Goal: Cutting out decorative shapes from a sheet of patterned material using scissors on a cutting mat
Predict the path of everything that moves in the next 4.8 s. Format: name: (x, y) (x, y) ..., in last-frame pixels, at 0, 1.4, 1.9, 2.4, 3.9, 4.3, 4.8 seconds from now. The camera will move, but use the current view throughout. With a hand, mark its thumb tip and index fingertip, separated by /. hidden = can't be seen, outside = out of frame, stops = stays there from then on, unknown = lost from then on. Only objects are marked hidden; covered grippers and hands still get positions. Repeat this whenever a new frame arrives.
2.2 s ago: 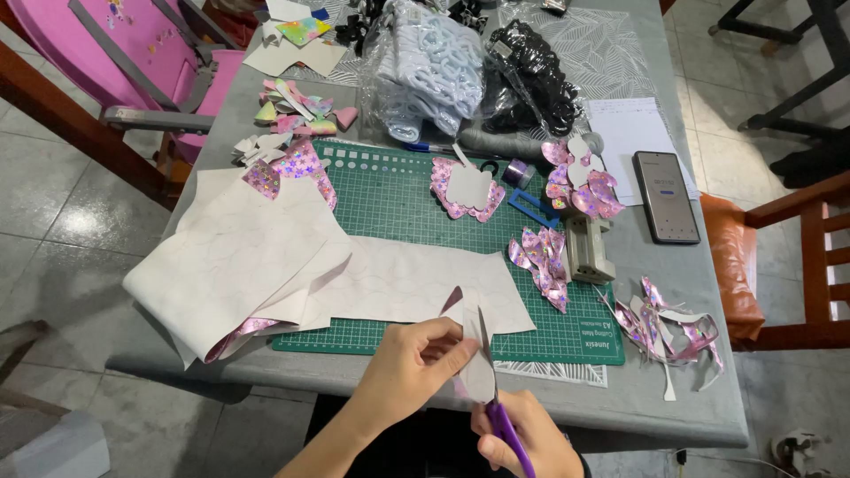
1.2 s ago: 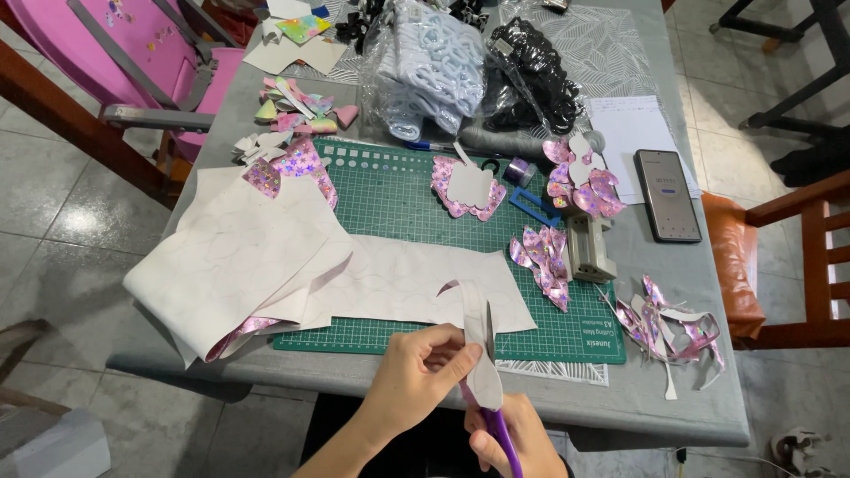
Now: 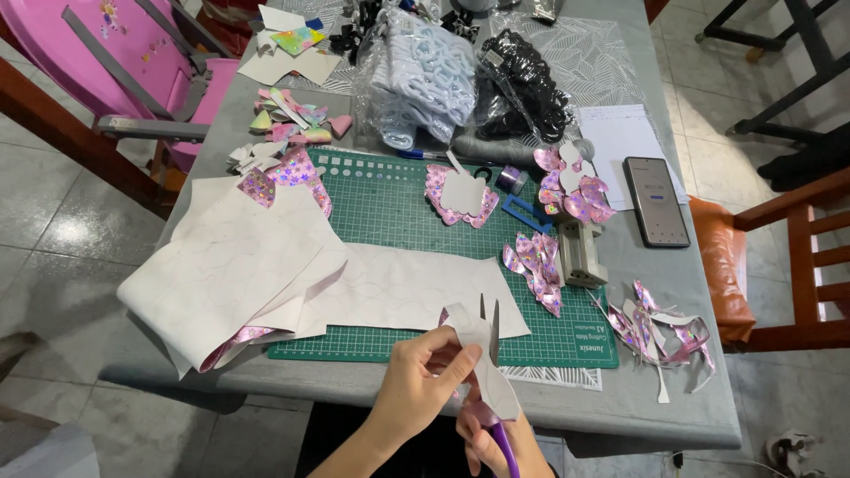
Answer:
purple-handled scissors: (493, 405) (499, 403) (503, 399) (500, 401) (509, 398) stops
white-backed pink shape cutout: (481, 361) (478, 363) (479, 368) (473, 368) (449, 353) stops
left hand: (479, 351)/(479, 361) (478, 354)/(463, 287) (482, 359)/(468, 291) (479, 360)/(469, 289) (470, 354)/(464, 361) stops
right hand: (473, 431)/(451, 373) (489, 442)/(481, 444) (488, 432)/(481, 443) (485, 439)/(482, 439) (503, 444)/(517, 428) (505, 446)/(523, 431) (515, 450)/(517, 429)

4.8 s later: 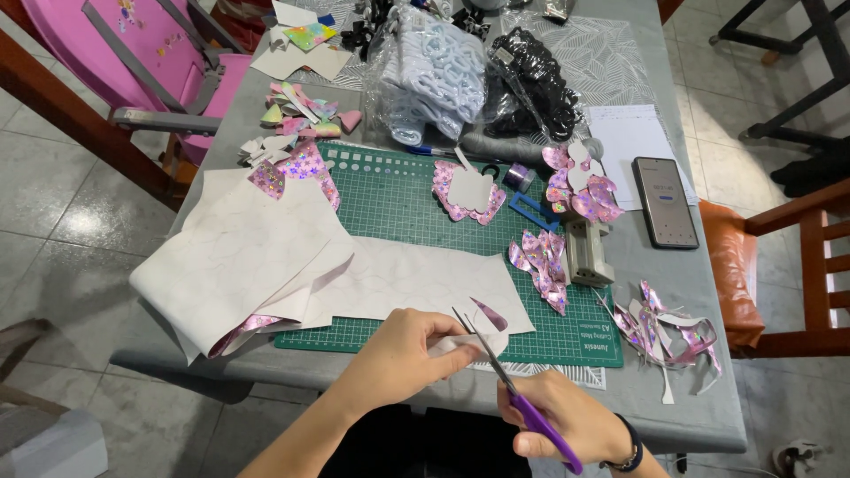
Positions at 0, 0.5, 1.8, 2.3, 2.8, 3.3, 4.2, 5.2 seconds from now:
purple-handled scissors: (513, 392) (514, 392) (486, 387) (485, 385) (531, 343) (541, 330) (481, 394) (489, 400)
white-backed pink shape cutout: (454, 347) (456, 348) (468, 348) (469, 348) (461, 364) (471, 327) (469, 336) (468, 323)
left hand: (482, 351)/(470, 359) (482, 353)/(474, 358) (479, 344)/(473, 365) (479, 341)/(473, 365) (483, 372)/(464, 375) (479, 353)/(476, 347) (468, 337)/(460, 347) (472, 341)/(463, 351)
right hand: (517, 442)/(520, 424) (512, 443)/(524, 425) (474, 430)/(472, 425) (463, 416)/(472, 426) (486, 361)/(490, 362) (492, 338)/(490, 349) (468, 436)/(464, 427) (472, 437)/(480, 440)

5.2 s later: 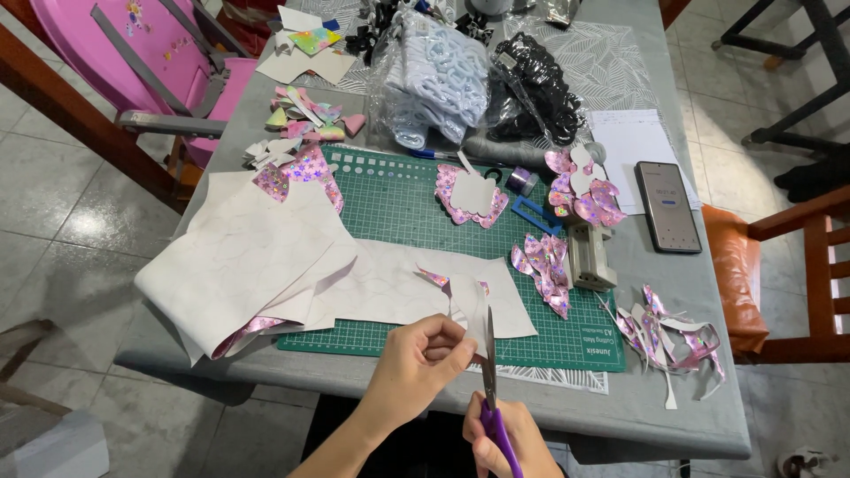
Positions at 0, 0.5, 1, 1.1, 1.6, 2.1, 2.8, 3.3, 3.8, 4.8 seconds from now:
white-backed pink shape cutout: (470, 325) (479, 331) (480, 332) (480, 333) (479, 340) (476, 346) (474, 350) (477, 350) (476, 351) (482, 347)
left hand: (474, 344)/(465, 354) (482, 348)/(479, 347) (482, 349)/(481, 353) (481, 349)/(480, 355) (484, 355)/(484, 365) (484, 362)/(483, 368) (474, 345)/(472, 351) (476, 353)/(474, 358) (477, 358)/(474, 365) (486, 351)/(486, 351)
right hand: (473, 440)/(482, 443) (480, 442)/(479, 432) (484, 444)/(489, 439) (486, 444)/(494, 440) (498, 446)/(503, 436) (501, 448)/(512, 442) (491, 443)/(506, 440) (483, 448)/(495, 440) (476, 443)/(495, 442) (478, 440)/(472, 427)

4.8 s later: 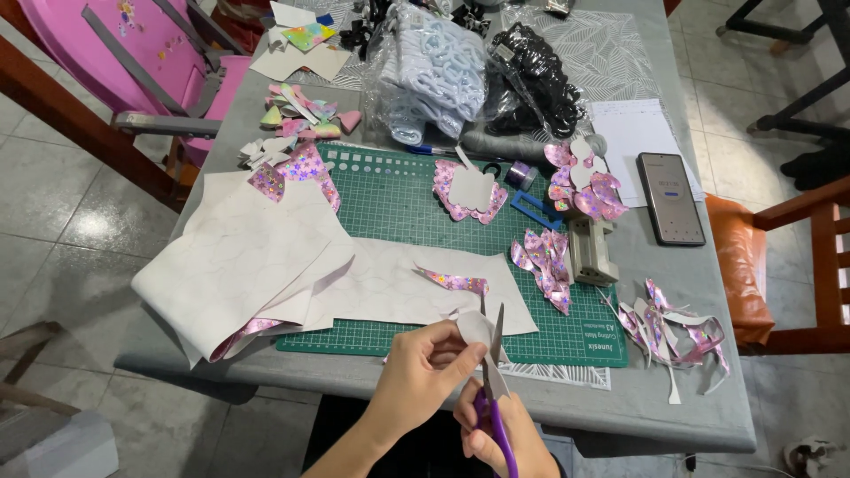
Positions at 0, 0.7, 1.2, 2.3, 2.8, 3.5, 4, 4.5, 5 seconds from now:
purple-handled scissors: (491, 396) (486, 393) (489, 391) (497, 396) (499, 391) (505, 394) stops
white-backed pink shape cutout: (479, 345) (475, 343) (479, 349) (477, 354) (476, 341) (456, 322) (451, 329) (451, 345) (450, 344)
left hand: (483, 349)/(484, 349) (477, 346)/(482, 343) (483, 347)/(482, 357) (481, 358)/(481, 365) (479, 346)/(464, 357) (460, 318)/(460, 320) (464, 327)/(462, 339) (473, 338)/(472, 353) (469, 341)/(471, 351)
right hand: (475, 439)/(471, 426) (462, 430)/(471, 435) (475, 432)/(473, 423) (482, 435)/(495, 437) (478, 426)/(492, 432) (506, 446)/(513, 433) (517, 449)/(520, 438) (506, 448)/(515, 426) (500, 440)/(519, 429)

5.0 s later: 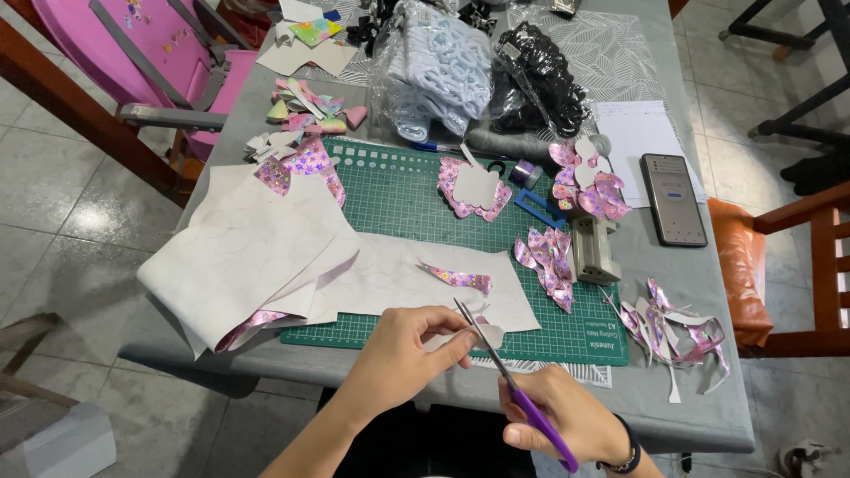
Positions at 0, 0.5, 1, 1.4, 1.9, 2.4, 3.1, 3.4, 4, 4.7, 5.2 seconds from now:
purple-handled scissors: (511, 385) (511, 384) (489, 380) (490, 377) (493, 375) (520, 374) (590, 399) (588, 371) (554, 312) (549, 311) (517, 384)
white-backed pink shape cutout: (456, 339) (456, 336) (478, 341) (480, 341) (484, 341) (483, 309) (543, 256) stops
pointed pink holographic offcut strip: (458, 279) (458, 279) (458, 279) (458, 279) (458, 279) (458, 279) (458, 279) (466, 291) (475, 319) (457, 310) (456, 300)
left hand: (475, 335)/(476, 346) (474, 331)/(473, 344) (483, 339)/(483, 348) (486, 337)/(486, 349) (489, 337)/(487, 348) (486, 316)/(486, 313) (495, 267)/(493, 252) (468, 270)/(472, 284) (471, 339)/(459, 338) (471, 328)/(472, 328) (464, 310)/(465, 306)
right hand: (505, 432)/(522, 423) (503, 429)/(518, 423) (473, 422)/(474, 422) (470, 412)/(476, 418) (474, 410)/(479, 418) (499, 392)/(500, 413) (573, 412)/(561, 432) (556, 385)/(555, 401) (496, 334)/(528, 341) (494, 326)/(525, 336) (494, 416)/(498, 415)

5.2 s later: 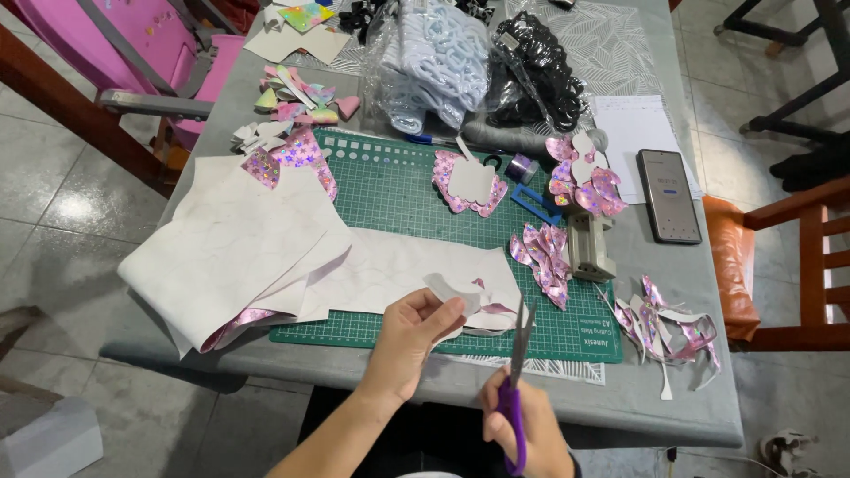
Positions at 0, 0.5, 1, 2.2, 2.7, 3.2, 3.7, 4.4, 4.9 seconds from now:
purple-handled scissors: (513, 382) (485, 375) (489, 374) (504, 400) (524, 407) (519, 399) (531, 403) (528, 405) (509, 383)
pointed pink holographic offcut strip: (452, 296) (467, 310) (465, 316) (460, 293) (462, 295) (461, 299) (458, 294) (463, 297) (470, 304)
left hand: (460, 307)/(460, 303) (483, 320)/(484, 327) (484, 326)/(488, 329) (475, 308)/(465, 321) (473, 312)/(474, 314) (474, 315)/(467, 329) (469, 308)/(465, 315) (473, 311)/(466, 323) (482, 321)/(471, 331)
right hand: (489, 415)/(492, 413) (464, 413)/(472, 404) (467, 412)/(475, 407) (493, 442)/(505, 442) (524, 454)/(527, 450) (519, 442)/(526, 441) (533, 450)/(537, 445) (530, 451)/(536, 447) (497, 422)/(509, 424)

